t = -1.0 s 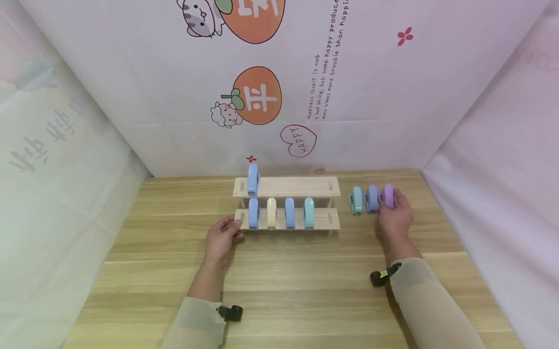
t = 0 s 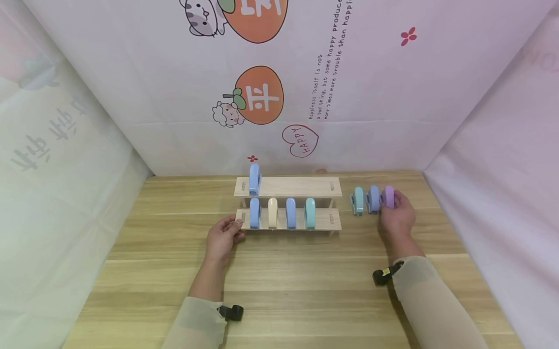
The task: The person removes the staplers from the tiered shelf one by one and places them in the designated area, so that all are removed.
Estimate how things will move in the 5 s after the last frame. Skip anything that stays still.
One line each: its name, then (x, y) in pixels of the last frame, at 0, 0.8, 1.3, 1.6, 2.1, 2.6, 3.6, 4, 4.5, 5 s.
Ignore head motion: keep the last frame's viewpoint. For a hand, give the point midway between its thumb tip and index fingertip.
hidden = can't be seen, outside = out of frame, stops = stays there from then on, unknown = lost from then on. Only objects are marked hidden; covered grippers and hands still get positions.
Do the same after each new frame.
right hand: (395, 199) (400, 195) (389, 192) (375, 184) (348, 179) (331, 178) (306, 179) (294, 179) (282, 179) (271, 178)

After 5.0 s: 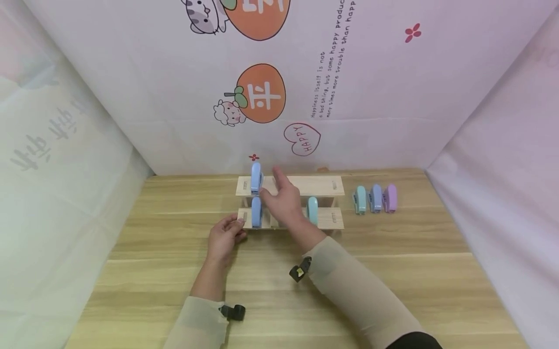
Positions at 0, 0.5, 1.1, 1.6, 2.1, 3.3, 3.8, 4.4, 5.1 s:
blue stapler: (256, 177) (256, 177) (254, 177) (254, 177) (258, 177) (286, 176) (298, 176) (312, 177) (327, 177)
right hand: (273, 177) (262, 176) (259, 175) (260, 175) (265, 175) (292, 175) (304, 175) (317, 174) (334, 175)

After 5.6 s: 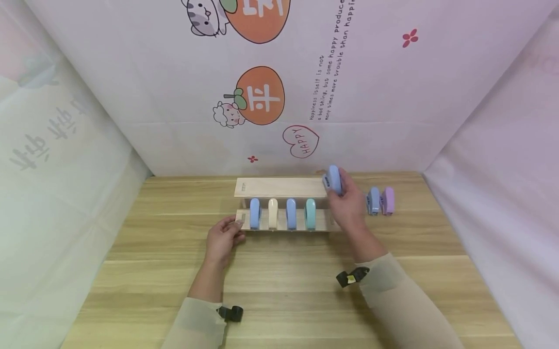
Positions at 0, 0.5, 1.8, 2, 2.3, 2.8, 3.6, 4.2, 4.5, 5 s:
blue stapler: (334, 180) (343, 181) (365, 183) (371, 185) (378, 186) (393, 189) (409, 193) (406, 197) stops
right hand: (341, 179) (351, 180) (373, 183) (379, 183) (385, 185) (400, 189) (413, 193) (413, 198) stops

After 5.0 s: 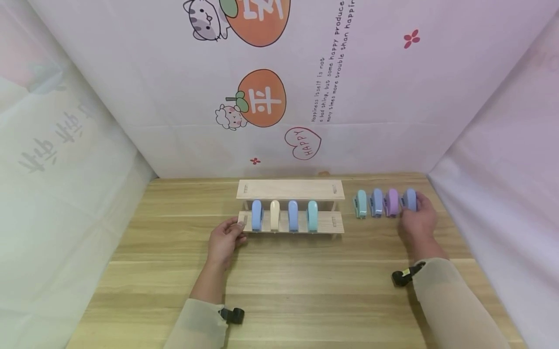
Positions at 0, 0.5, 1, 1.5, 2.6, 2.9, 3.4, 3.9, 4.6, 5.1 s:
right hand: (417, 201) (419, 203) (421, 202) (412, 204) (364, 213) (353, 214) (335, 215) (323, 216) (317, 214) (317, 212)

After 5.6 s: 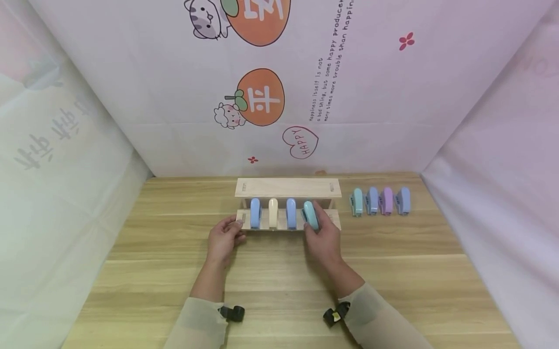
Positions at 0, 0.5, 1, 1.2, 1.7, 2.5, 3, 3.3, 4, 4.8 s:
mint green stapler: (310, 215) (317, 216) (327, 217) (331, 217) (341, 218) (357, 220) (361, 221) (361, 223) stops
right hand: (316, 213) (322, 213) (333, 214) (336, 215) (348, 216) (363, 217) (367, 219) (368, 220) (366, 223) (368, 218)

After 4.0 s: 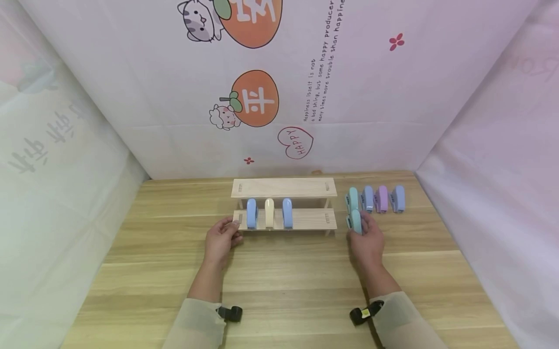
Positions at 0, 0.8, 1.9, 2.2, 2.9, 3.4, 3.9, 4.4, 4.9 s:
right hand: (362, 221) (364, 216) (347, 213) (342, 212) (330, 212) (315, 214) (301, 215) (293, 214) (294, 212)

